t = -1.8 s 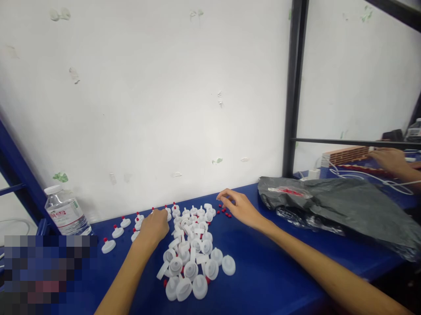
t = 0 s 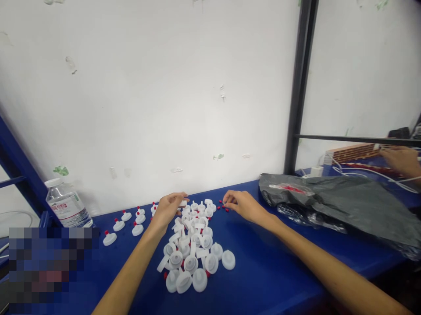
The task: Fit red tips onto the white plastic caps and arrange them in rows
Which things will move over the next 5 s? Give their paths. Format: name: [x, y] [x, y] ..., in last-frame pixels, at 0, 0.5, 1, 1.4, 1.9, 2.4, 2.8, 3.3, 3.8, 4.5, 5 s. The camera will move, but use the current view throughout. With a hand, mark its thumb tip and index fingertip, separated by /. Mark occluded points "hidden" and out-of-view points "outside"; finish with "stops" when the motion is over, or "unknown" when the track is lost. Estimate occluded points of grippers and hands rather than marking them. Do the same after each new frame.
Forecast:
white plastic cap: [183, 204] [189, 208] [206, 209] [207, 213] [210, 212] [192, 200] [174, 202] stops
small red tip: [223, 204] [219, 202] [217, 201] [214, 206] [216, 204] [195, 192] [178, 196] [175, 199] stops
left hand: [188, 192]/[186, 198] [192, 197]/[193, 204] [214, 215]/[208, 204] [220, 220]/[216, 211] [221, 219]/[220, 198] [202, 202]/[198, 190] [181, 203]/[179, 200] [177, 210]/[177, 205] [173, 218]/[178, 207] [170, 209]/[178, 204] [174, 215]/[174, 218]
right hand: [227, 204]/[224, 204] [219, 203]/[219, 203] [217, 203]/[217, 200] [213, 211]/[214, 208] [214, 210]/[213, 207] [217, 199]/[215, 189] [219, 195]/[217, 189] [219, 196]/[216, 191] [218, 197]/[215, 193] [219, 201]/[216, 200] [221, 206]/[215, 205]

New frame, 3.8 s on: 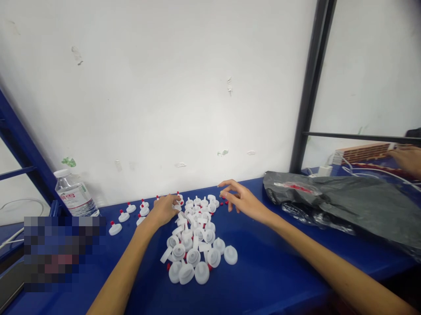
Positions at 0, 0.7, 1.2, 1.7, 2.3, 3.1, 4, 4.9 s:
small red tip: hidden hidden hidden hidden hidden hidden [199, 198] [212, 206]
left hand: [176, 211]/[181, 201] [173, 203]/[181, 199] [177, 209]/[177, 212] [185, 211]/[184, 221] [180, 213]/[184, 212] [185, 207]/[184, 210] [201, 197]/[200, 203] [214, 208]/[214, 204]
right hand: [222, 193]/[219, 188] [222, 197]/[219, 195] [224, 202]/[218, 201] [224, 202]/[218, 203] [224, 203]/[218, 203] [226, 202]/[221, 202] [217, 218]/[216, 220] [217, 204]/[213, 198]

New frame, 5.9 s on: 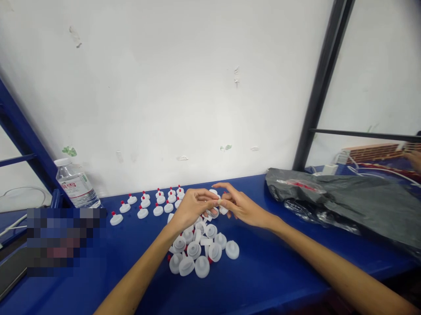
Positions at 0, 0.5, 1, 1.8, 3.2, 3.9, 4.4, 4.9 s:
white plastic cap: [222, 206] [222, 205] [204, 197] hidden [108, 233] stops
small red tip: [218, 201] [218, 197] [207, 188] hidden [104, 225] stops
white plastic cap: [232, 249] [232, 249] [232, 249] [232, 249] [233, 250] [238, 247] [207, 225] [189, 249]
left hand: [223, 201]/[220, 201] [226, 200]/[224, 195] [209, 188]/[208, 184] unknown
right hand: [218, 201]/[213, 190] [218, 199]/[215, 188] [227, 185]/[220, 180] [225, 190]/[217, 185] [234, 248]/[232, 240] [239, 244]/[241, 248] [207, 225]/[207, 227] [183, 258]/[191, 242]

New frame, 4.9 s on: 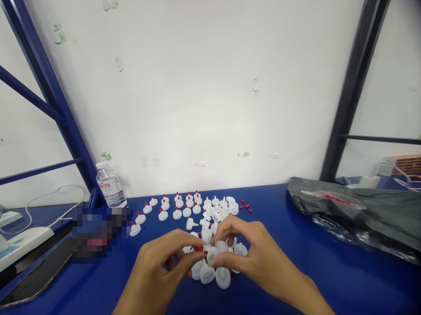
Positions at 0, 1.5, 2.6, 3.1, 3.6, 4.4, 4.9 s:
white plastic cap: [214, 254] [155, 241] [157, 226] stops
small red tip: [200, 249] [155, 232] [154, 220] stops
white plastic cap: [187, 249] [187, 249] [187, 249] [187, 249] [185, 248] [164, 250] [184, 239]
small red tip: hidden hidden hidden hidden hidden [250, 204] [231, 205]
left hand: [203, 249]/[204, 248] [153, 233]/[157, 231] [160, 221]/[157, 219] [188, 247]/[189, 238] [184, 248]/[190, 240] [157, 252]/[171, 241] [190, 239]/[190, 235]
right hand: [210, 262]/[215, 247] [233, 221]/[225, 218] [252, 209]/[247, 209] [244, 243]/[238, 234] [250, 200]/[252, 203] [250, 203]/[251, 204] [234, 207]/[230, 207]

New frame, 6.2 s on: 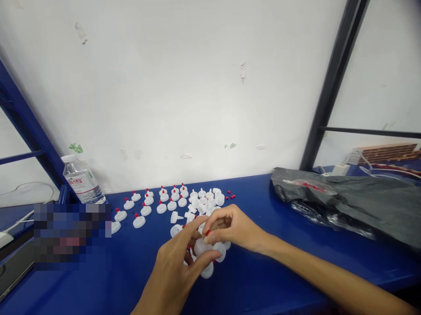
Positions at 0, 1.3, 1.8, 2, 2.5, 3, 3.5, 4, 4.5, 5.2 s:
white plastic cap: [203, 248] [153, 234] [157, 224] stops
small red tip: [207, 233] [152, 227] [157, 216] stops
white plastic cap: [179, 244] [179, 244] [179, 244] [179, 244] [180, 243] [176, 239] [202, 233] [211, 207] [212, 211] [205, 228]
left hand: [216, 248]/[207, 221] [153, 236]/[143, 227] [153, 241]/[159, 231] [158, 240]/[164, 231] [179, 240]/[183, 232] [172, 234]/[176, 234] [197, 237]/[197, 235] [175, 244]/[177, 245] [168, 243]/[174, 245] [197, 230]/[192, 230]
right hand: [206, 243]/[203, 235] [210, 213]/[206, 201] [213, 207]/[206, 204] [214, 206]/[207, 205] [209, 218]/[207, 221] [208, 225]/[205, 227] [204, 243]/[197, 228] [211, 213]/[208, 204] [209, 219]/[210, 207] [206, 241]/[206, 222]

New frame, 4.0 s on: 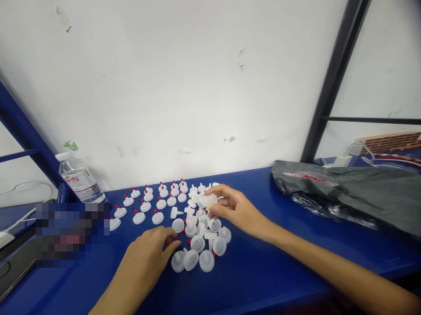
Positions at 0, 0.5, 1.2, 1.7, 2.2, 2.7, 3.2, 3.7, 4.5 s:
white plastic cap: [210, 202] [211, 206] [204, 223] [202, 234] [145, 220] [124, 224] [123, 222] [150, 222] [169, 212]
small red tip: hidden hidden [192, 226] [198, 225] [137, 206] [117, 208] [114, 206] [148, 207] [170, 203]
pile of white plastic caps: [202, 228] [202, 228] [202, 228] [202, 228] [202, 228] [203, 224] [215, 221] [217, 216] [218, 212]
left hand: [175, 239]/[178, 240] [168, 239]/[174, 240] [195, 226]/[191, 225] [199, 225]/[199, 223] [139, 213]/[137, 204] [110, 213]/[112, 206] [108, 211]/[112, 205] [148, 207]/[151, 206] [169, 207]/[172, 208]
right hand: [209, 208]/[206, 199] [208, 214]/[209, 202] [205, 236]/[205, 217] [203, 249]/[210, 228] [193, 220]/[184, 215] [170, 228]/[170, 224] [192, 216]/[191, 210] [197, 179]/[197, 181] [221, 177]/[219, 178]

